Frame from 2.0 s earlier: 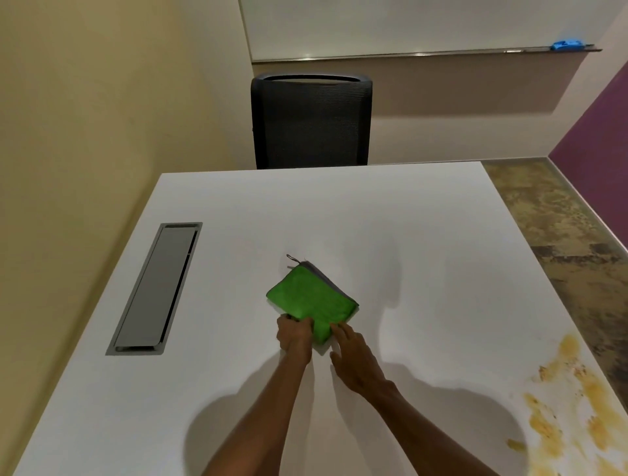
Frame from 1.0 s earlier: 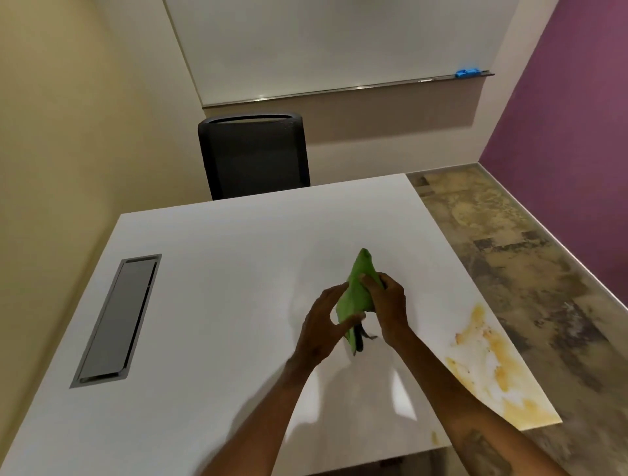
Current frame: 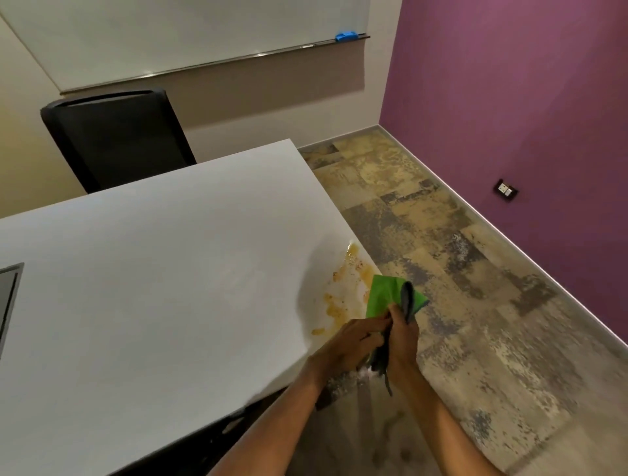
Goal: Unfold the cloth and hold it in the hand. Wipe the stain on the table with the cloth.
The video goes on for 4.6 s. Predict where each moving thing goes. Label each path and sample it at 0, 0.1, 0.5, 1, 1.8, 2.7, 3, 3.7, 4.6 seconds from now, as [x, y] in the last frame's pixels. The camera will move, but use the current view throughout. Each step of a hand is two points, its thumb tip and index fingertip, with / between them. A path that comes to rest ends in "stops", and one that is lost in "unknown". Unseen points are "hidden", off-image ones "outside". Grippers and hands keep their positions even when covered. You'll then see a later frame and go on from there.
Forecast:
green and grey cloth: [392, 304] [397, 315] [376, 342] [311, 347] [320, 342] [350, 330] [324, 339] [369, 333] [378, 321]
left hand: [384, 329]/[393, 330] [376, 327]/[389, 320] [285, 329]/[280, 309] [267, 337]/[265, 315] [278, 312]/[273, 293] stops
right hand: [388, 305]/[384, 305] [398, 313]/[390, 313] [373, 342]/[368, 341] [284, 351]/[296, 321] [291, 346]/[300, 321] [333, 315]/[346, 296] [296, 333]/[306, 312] [353, 319]/[371, 306] [364, 322]/[374, 301]

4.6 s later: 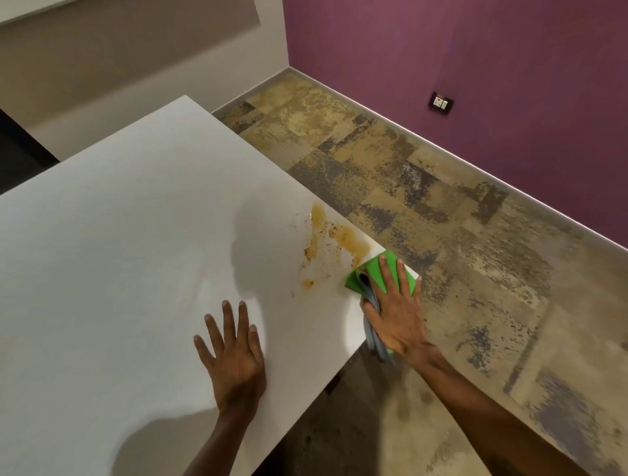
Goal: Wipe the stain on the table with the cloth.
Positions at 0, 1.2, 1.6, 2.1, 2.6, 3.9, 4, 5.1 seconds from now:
green and grey cloth: [383, 292] [323, 224] [345, 279] [338, 244] [313, 220] [372, 266] [363, 252] [302, 301]
right hand: [365, 300]/[368, 269] [294, 231]/[284, 210] [315, 296]/[297, 277] [316, 251]/[317, 222] [289, 222]/[281, 203] [349, 253]/[356, 226] [339, 241]/[345, 214] [278, 317]/[256, 295]

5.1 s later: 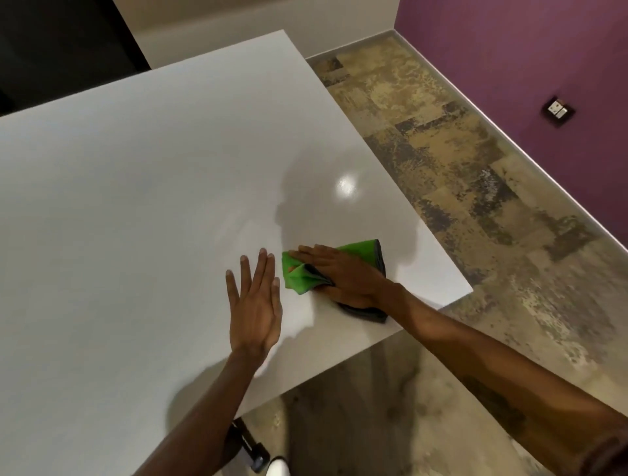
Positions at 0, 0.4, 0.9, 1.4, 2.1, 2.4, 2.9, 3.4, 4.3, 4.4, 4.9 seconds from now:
green and grey cloth: [339, 273] [340, 349] [346, 354] [352, 358] [407, 317] [441, 300] [439, 280] [405, 210] [356, 197] [344, 214] [324, 321]
left hand: [273, 281]/[267, 254] [272, 283]/[265, 258] [274, 284]/[266, 258] [277, 283]/[267, 257] [279, 281]/[268, 254] [277, 284]/[267, 260] [279, 283]/[270, 256] [276, 286]/[268, 260] [275, 280]/[266, 251] [275, 280]/[264, 252] [244, 281]/[244, 260]
right hand: [311, 279]/[296, 251] [317, 371]/[296, 348] unknown

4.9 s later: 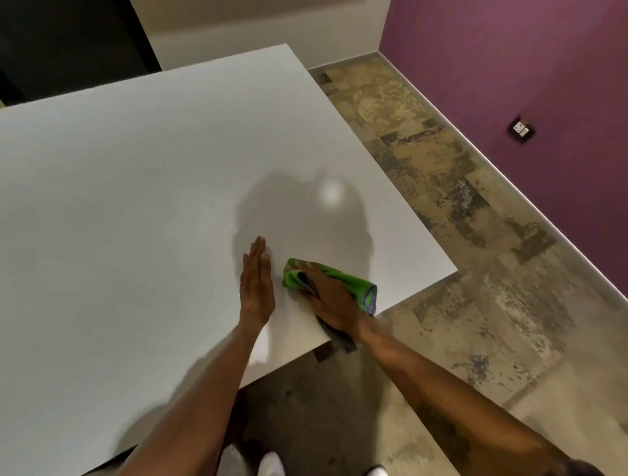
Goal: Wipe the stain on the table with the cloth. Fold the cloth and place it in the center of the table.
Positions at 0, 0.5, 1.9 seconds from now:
green and grey cloth: [334, 294] [328, 369] [73, 348]
left hand: [264, 257]/[261, 241] [266, 280]/[264, 267] [15, 330]/[18, 319]
right hand: [301, 286]/[296, 264] [302, 335]/[290, 326] [145, 298]/[148, 303]

